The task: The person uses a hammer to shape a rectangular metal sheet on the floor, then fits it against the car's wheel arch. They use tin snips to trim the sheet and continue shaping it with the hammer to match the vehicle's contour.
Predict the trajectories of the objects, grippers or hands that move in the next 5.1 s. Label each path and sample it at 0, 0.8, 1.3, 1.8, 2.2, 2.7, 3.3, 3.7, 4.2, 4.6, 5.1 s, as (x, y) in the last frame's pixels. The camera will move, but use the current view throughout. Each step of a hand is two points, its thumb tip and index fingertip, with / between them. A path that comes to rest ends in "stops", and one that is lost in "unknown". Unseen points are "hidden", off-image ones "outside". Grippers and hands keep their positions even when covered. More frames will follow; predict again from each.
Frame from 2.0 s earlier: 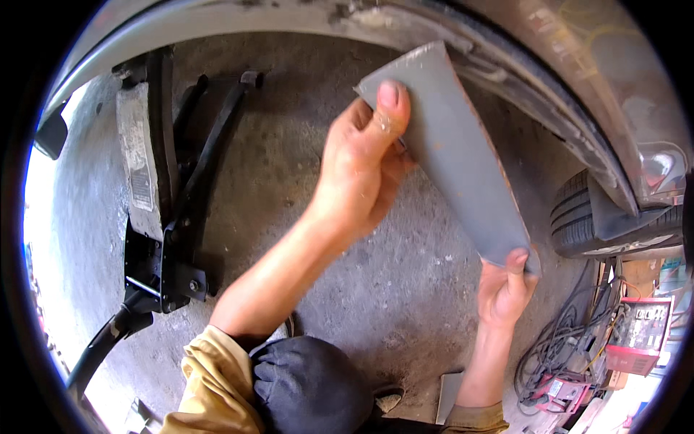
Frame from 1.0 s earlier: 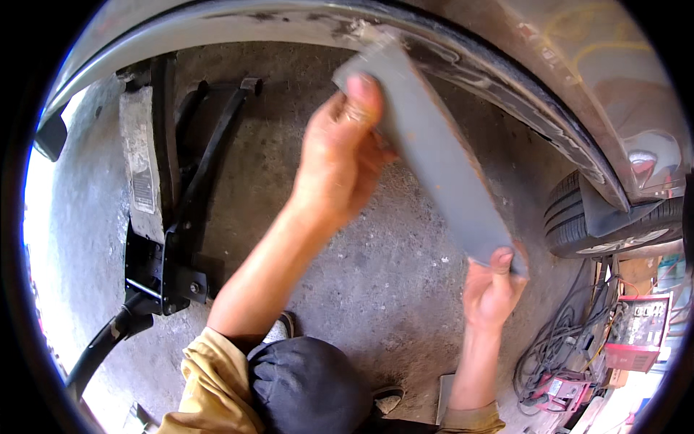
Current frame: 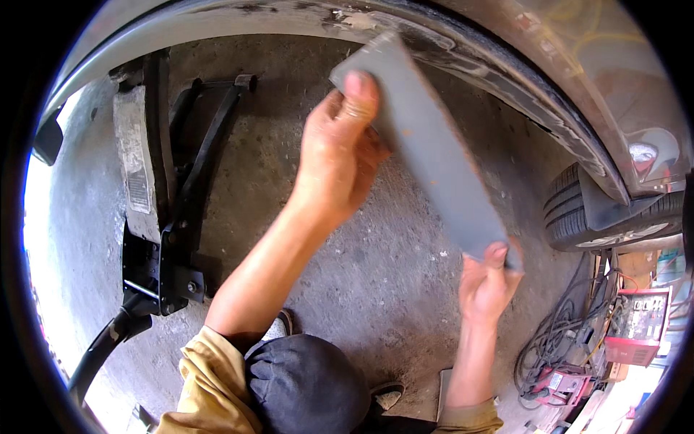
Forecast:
gray rectangular metal sheet: (434, 152) (433, 150) (441, 157) (435, 154) (430, 159) (446, 150) (428, 165) (435, 167) (420, 158) (439, 160) (419, 160)
left hand: (358, 75)/(396, 83) (345, 70)/(389, 83) (363, 69)/(400, 85) (356, 71)/(398, 82) (341, 72)/(387, 82) (345, 71)/(388, 82) (341, 71)/(393, 84) (328, 75)/(379, 88) (347, 83)/(387, 104) (330, 80)/(378, 95) (338, 66)/(389, 86)

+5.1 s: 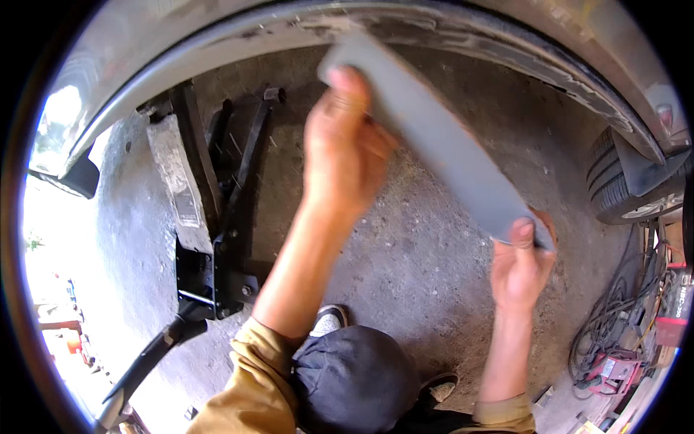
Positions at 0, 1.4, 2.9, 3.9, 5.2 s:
gray rectangular metal sheet: (439, 139) (441, 139) (417, 138) (437, 152) (480, 157)
left hand: (337, 64)/(397, 72) (328, 76)/(387, 68) (253, 86)/(318, 74) (349, 78)/(379, 76) (324, 75)/(374, 83)
right hand: (530, 225)/(524, 211) (529, 214)/(525, 200) (512, 209)/(516, 210) (529, 257)/(530, 233) (546, 273)/(528, 255)

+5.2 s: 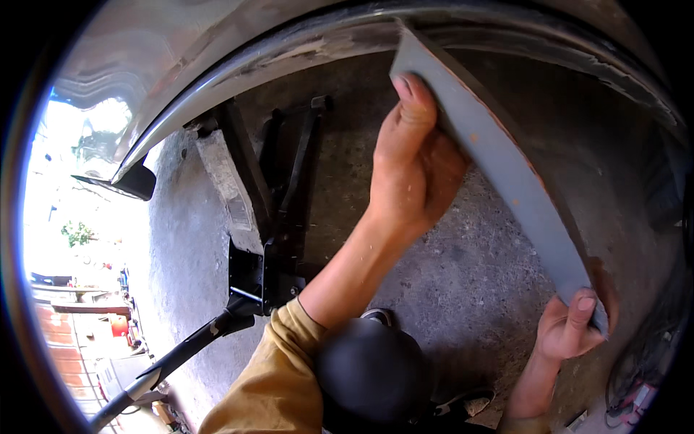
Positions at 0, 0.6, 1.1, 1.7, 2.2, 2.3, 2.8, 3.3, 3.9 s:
gray rectangular metal sheet: (507, 168) (447, 178) (439, 190) (468, 177) (506, 183) (512, 177) (456, 167) (422, 196) (494, 186)
left hand: (350, 94)/(400, 97) (365, 94)/(402, 96) (357, 95)/(386, 86) (388, 102)/(417, 103) (409, 103)/(440, 110) (392, 94)/(431, 102) (342, 94)/(396, 99) (319, 108)/(350, 106) (373, 103)/(428, 107)
right hand: (578, 298)/(564, 275) (543, 312)/(545, 281) (517, 293)/(527, 271) (534, 300)/(541, 274) (570, 282)/(571, 264) (572, 276)/(572, 257) (548, 251)/(554, 239) (496, 288)/(513, 271) (548, 254)/(563, 242)

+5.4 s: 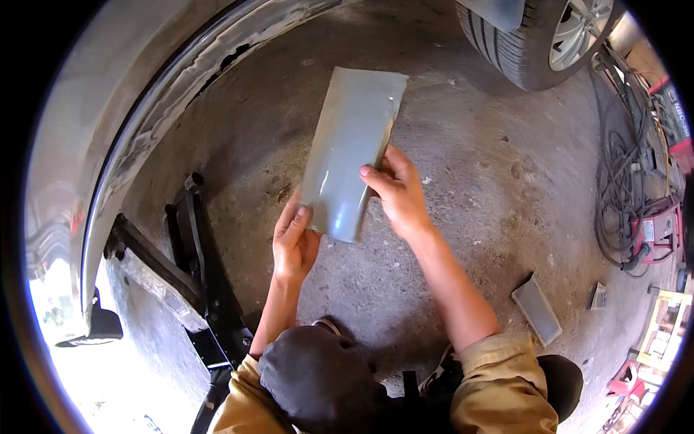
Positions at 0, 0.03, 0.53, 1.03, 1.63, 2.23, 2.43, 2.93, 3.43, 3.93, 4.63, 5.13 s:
gray rectangular metal sheet: (351, 152) (358, 150) (342, 185) (354, 200) (235, 352) (314, 407) (324, 417) (332, 404) (316, 393) (313, 389) (299, 415) outside
left hand: (302, 207)/(314, 189) (302, 211)/(313, 193) (300, 148)/(316, 145) (304, 154)/(320, 152) (161, 335)/(183, 331) (254, 394)/(263, 390) (261, 410)/(271, 405) (284, 410)/(293, 404) (306, 411)/(312, 413) (330, 402)/(333, 402) outside/(327, 430) outside
right hand: (363, 168)/(365, 155) (367, 168)/(368, 155) (366, 204)/(360, 184) (356, 188)/(360, 174) (194, 341)/(191, 327) (270, 397)/(269, 388) (272, 415)/(274, 405) outside (464, 370)/(462, 365) (481, 418)/(477, 411) outside/(353, 431) outside

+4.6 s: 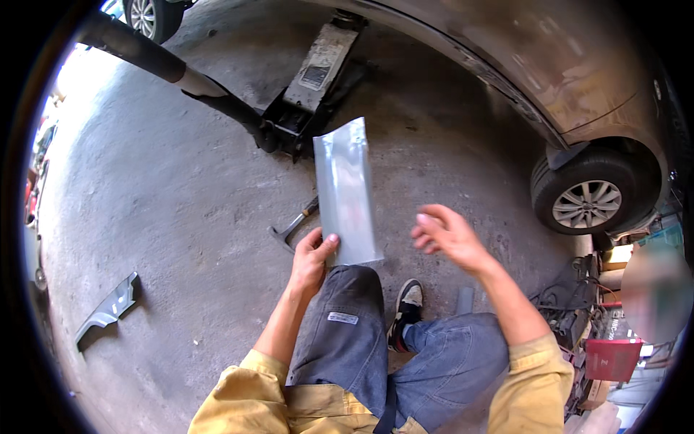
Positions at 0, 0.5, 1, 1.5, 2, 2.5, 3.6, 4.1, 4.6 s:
gray rectangular metal sheet: (346, 195) (401, 213) (383, 180) (363, 225) (357, 224) (275, 245) (255, 278) stops
green-handled tin snips: (334, 300) (334, 300) (334, 300) (334, 300) (334, 300) (334, 300) (343, 287) (349, 275) (341, 301)
left hand: (332, 235)/(337, 231) (373, 239)/(376, 231) (342, 233)/(332, 223) (350, 243)/(362, 235) (328, 223)/(340, 213) (259, 234)/(262, 234) (268, 290)/(250, 298) (252, 295)/(252, 297) (259, 288)/(262, 287)
right hand: (421, 218)/(417, 216) (412, 224)/(411, 217) (420, 237)/(423, 227) (381, 267)/(375, 253) (476, 274)/(477, 268) (343, 318)/(337, 308) (370, 312)/(367, 289) (369, 292)/(370, 281) (366, 327)/(351, 314)

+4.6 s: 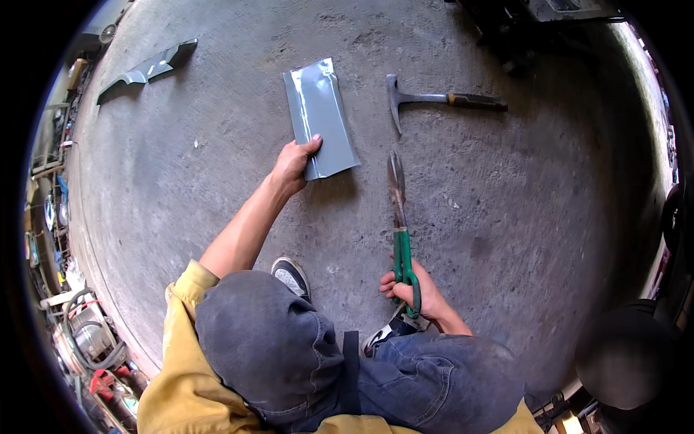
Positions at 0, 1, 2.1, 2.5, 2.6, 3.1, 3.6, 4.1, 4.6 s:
gray rectangular metal sheet: (321, 119) (323, 122) (312, 122) (331, 120) (330, 123) (312, 117) (311, 110) (315, 107) (307, 107)
green-handled tin snips: (401, 233) (383, 231) (408, 234) (397, 234) (401, 233) (410, 223) stops
steel hammer with dark grip: (441, 99) (441, 99) (441, 99) (441, 99) (441, 99) (441, 99) (373, 99) (374, 95) (359, 85)
left hand: (320, 135)/(324, 139) (325, 136)/(326, 138) (310, 137)/(318, 133) (332, 138)/(337, 138) (330, 142)/(334, 142) (300, 138)/(284, 153) (288, 126)/(274, 138) stops
right hand: (395, 287)/(393, 255) (387, 280)/(384, 245) (409, 278)/(416, 245) (396, 280)/(398, 249) (400, 279)/(407, 249) (475, 115)/(472, 94) (385, 128)/(402, 134) (378, 117)/(398, 122) (367, 110)/(386, 120)

